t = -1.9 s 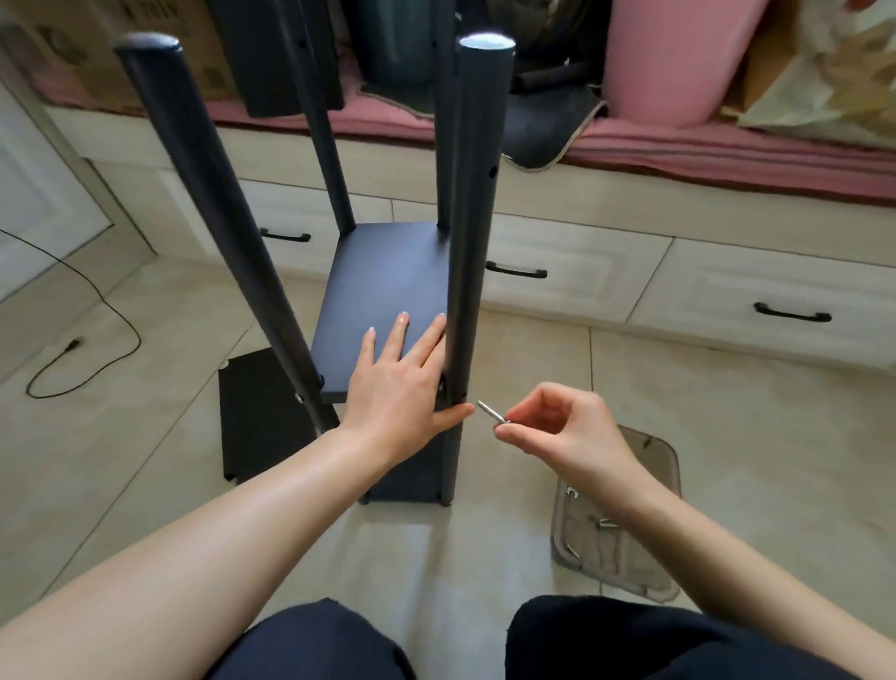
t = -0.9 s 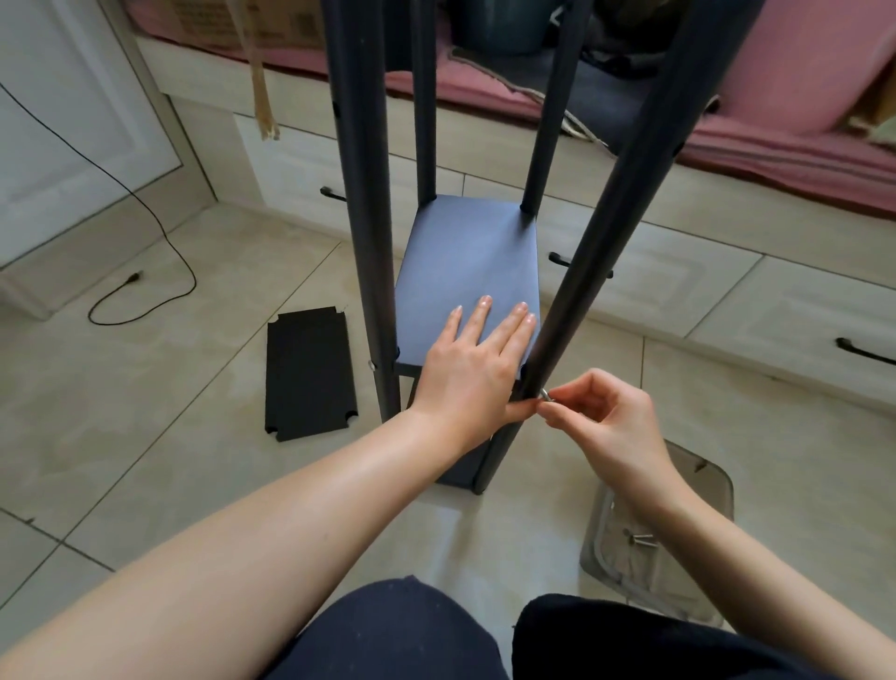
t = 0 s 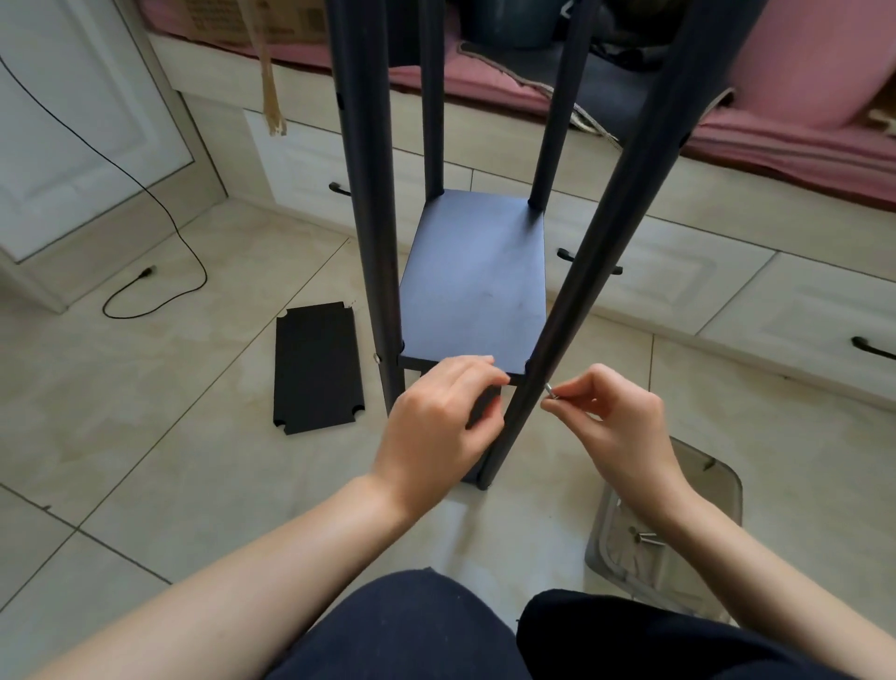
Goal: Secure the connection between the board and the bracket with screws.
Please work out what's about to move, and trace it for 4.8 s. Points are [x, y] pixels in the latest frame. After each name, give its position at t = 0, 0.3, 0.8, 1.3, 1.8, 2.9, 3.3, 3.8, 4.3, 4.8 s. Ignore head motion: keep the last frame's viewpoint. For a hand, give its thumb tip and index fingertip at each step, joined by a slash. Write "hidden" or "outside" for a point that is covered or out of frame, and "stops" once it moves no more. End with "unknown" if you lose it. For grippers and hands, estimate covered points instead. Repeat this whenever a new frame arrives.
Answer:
left hand: [486, 393]/[494, 381] [508, 390]/[508, 397] [504, 352]/[505, 360] [506, 349]/[504, 359] [508, 356]/[513, 364] [508, 359]/[518, 366] [505, 353]/[515, 358] [504, 359]/[511, 361] [504, 354]/[507, 367] [506, 373]/[509, 391]
right hand: [545, 404]/[560, 401] [543, 403]/[559, 403] [549, 405]/[565, 408] [551, 406]/[568, 408] [538, 401]/[549, 400] [534, 390]/[549, 396] [531, 395]/[549, 397] [523, 398]/[542, 368] [518, 398]/[535, 363] [521, 396]/[505, 327]

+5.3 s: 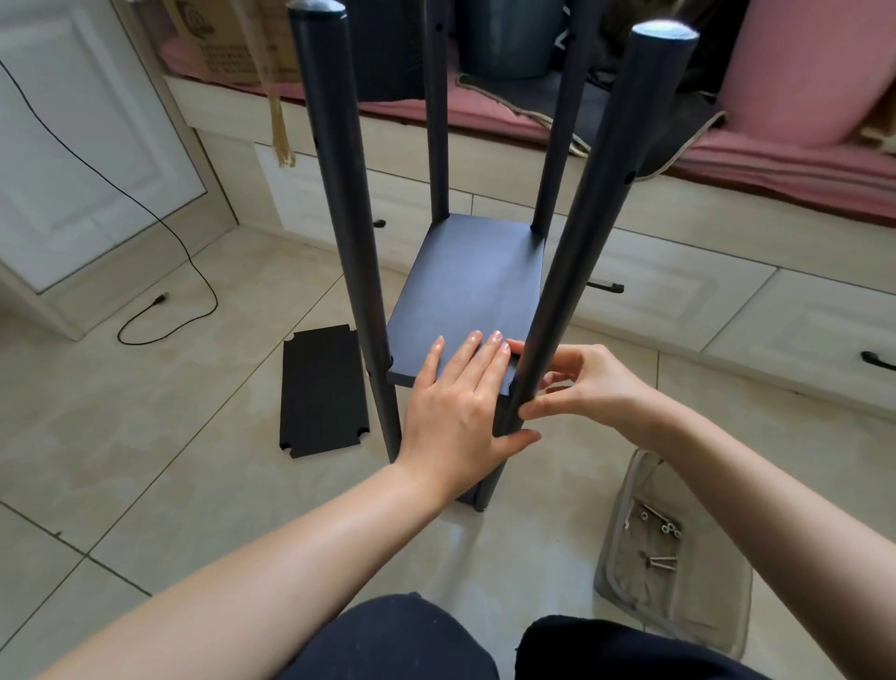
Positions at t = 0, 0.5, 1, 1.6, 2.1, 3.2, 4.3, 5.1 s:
black four-legged shelf rack: [469, 294] [471, 295] [467, 295] [483, 299] [489, 304] [472, 300] [322, 348] [269, 449]
small metal nut: hidden hidden hidden hidden hidden [581, 423] [392, 397] [328, 455]
left hand: [532, 430]/[498, 343] [533, 401]/[505, 342] [525, 403]/[503, 353] [524, 399]/[502, 369] [525, 396]/[504, 363] [534, 402]/[513, 354] [336, 446]/[322, 394] [274, 532]/[269, 496]
right hand: [516, 418]/[500, 361] [523, 376]/[501, 346] [583, 403]/[571, 385] [656, 530]/[652, 533] [661, 521]/[652, 524] [591, 419]/[578, 421] [394, 397]/[389, 400] [327, 460]/[327, 465]

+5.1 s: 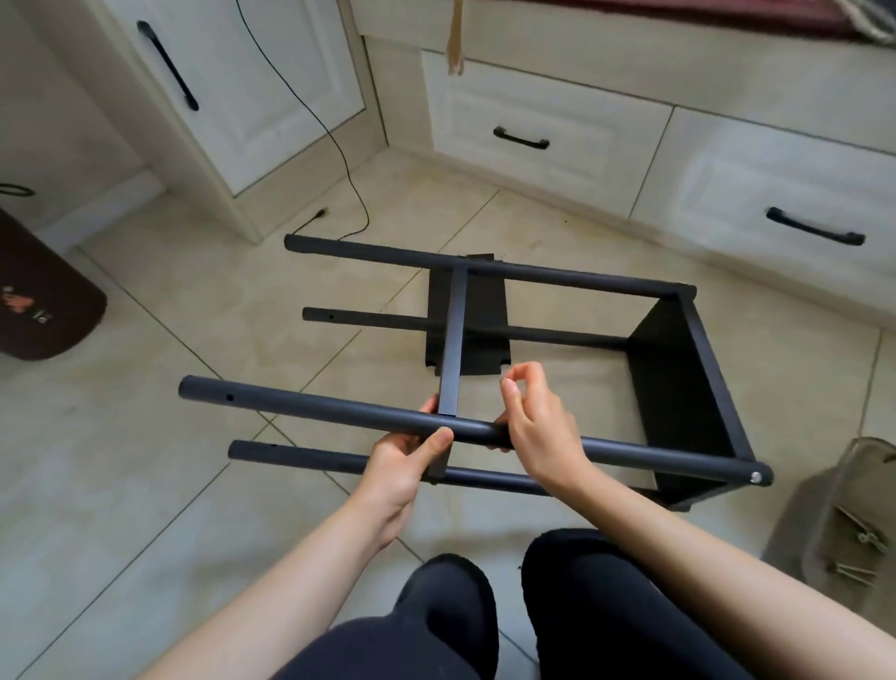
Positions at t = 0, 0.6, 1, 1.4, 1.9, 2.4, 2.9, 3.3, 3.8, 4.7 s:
black four-legged shelf rack: [451, 358] [457, 378] [455, 384] [454, 383] [458, 379] stops
small metal nut: [505, 374] [507, 408] [484, 400] [480, 401] [481, 414] [484, 420] hidden hidden hidden hidden
left hand: [455, 436]/[444, 402] [457, 467]/[449, 443] [454, 474]/[448, 450] [457, 468]/[411, 498] [451, 487]/[466, 399] [456, 482]/[464, 401] [455, 482]/[464, 408] stops
right hand: [505, 379]/[503, 384] [508, 407]/[505, 416] [488, 395]/[481, 406] [483, 396]/[477, 406] [484, 409]/[481, 420] [484, 412]/[482, 425] [454, 462]/[461, 463] stops

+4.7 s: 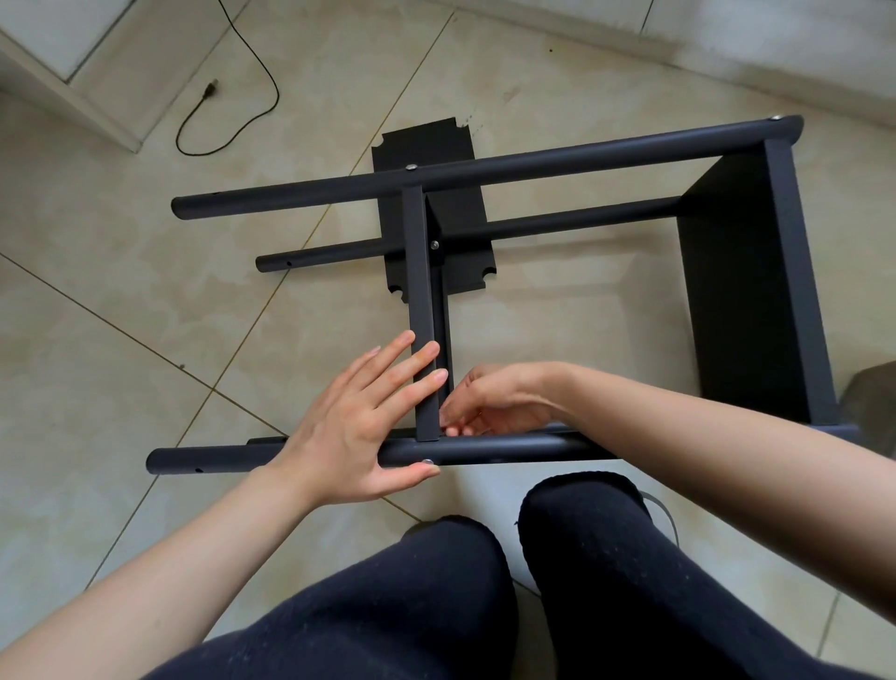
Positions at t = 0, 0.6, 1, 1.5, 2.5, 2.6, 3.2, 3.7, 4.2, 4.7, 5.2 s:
left hand: [440, 459]/[441, 365] [439, 459]/[440, 368] [440, 460]/[441, 368] [440, 461]/[445, 373] [441, 459]/[444, 374] [441, 459]/[444, 374] [441, 456]/[445, 374] [442, 459]/[444, 375] [441, 459]/[449, 382] [443, 455]/[443, 387] [442, 454]/[445, 390]

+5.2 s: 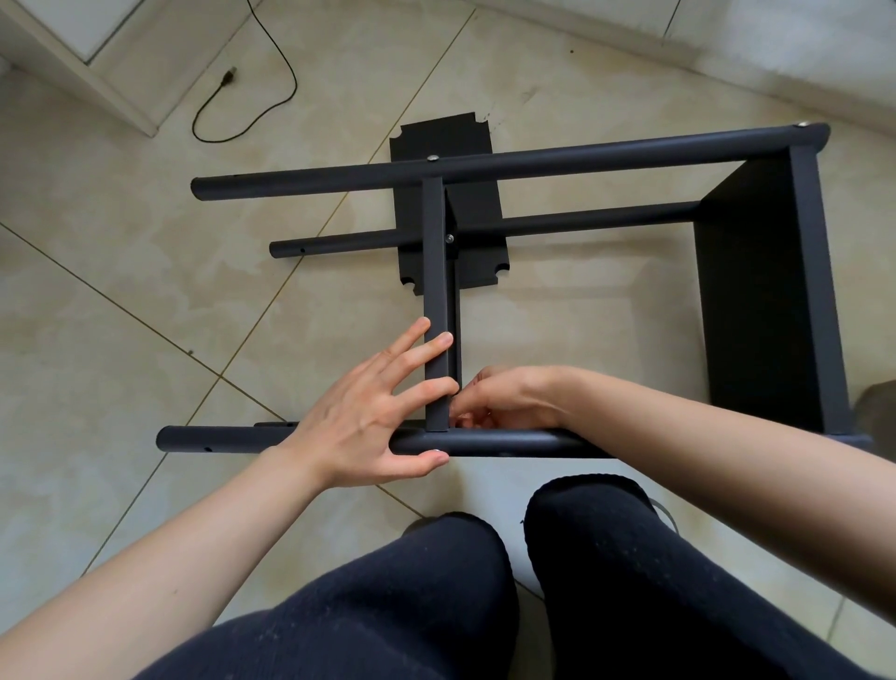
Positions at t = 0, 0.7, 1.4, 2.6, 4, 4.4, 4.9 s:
black four-legged shelf rack: [440, 304] [441, 305] [450, 295] [517, 179] [709, 133] [804, 144] [802, 138]
silver screw: hidden hidden [436, 448] [670, 336] hidden hidden hidden
left hand: [451, 450]/[456, 386] [448, 454]/[454, 389] [351, 463]/[347, 425] unknown
right hand: [450, 421]/[458, 427] [450, 419]/[456, 423] [456, 443]/[469, 429] [614, 347]/[607, 301] outside outside outside

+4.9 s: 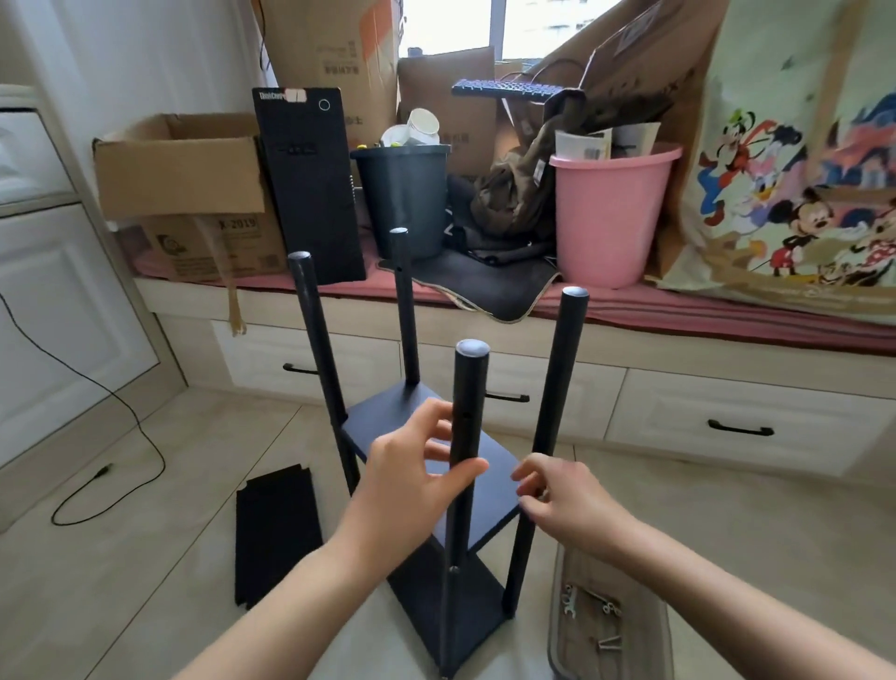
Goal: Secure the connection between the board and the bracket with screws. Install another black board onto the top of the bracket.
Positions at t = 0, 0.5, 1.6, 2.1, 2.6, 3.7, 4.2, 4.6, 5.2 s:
black four-legged shelf rack: [434, 460] [446, 452] [443, 461] [450, 456] [473, 454] stops
black board with notched corners: [277, 533] [277, 533] [277, 533] [277, 533] [277, 533] [264, 528] [268, 534] [257, 537] [194, 570]
left hand: [487, 461]/[475, 424] [406, 364]/[407, 383] [328, 413]/[308, 384] [344, 414]/[317, 386] [256, 505]/[255, 490] [242, 591]/[230, 582] [258, 587]/[234, 583] [225, 582]/[222, 593] [119, 563]/[158, 569]
right hand: [520, 497]/[513, 487] [500, 470]/[502, 450] [559, 418]/[564, 397] [567, 412]/[567, 406] [430, 522]/[428, 536] [305, 571]/[320, 566] [303, 579]/[320, 572] [281, 564]/[291, 566] [246, 565]/[250, 565]

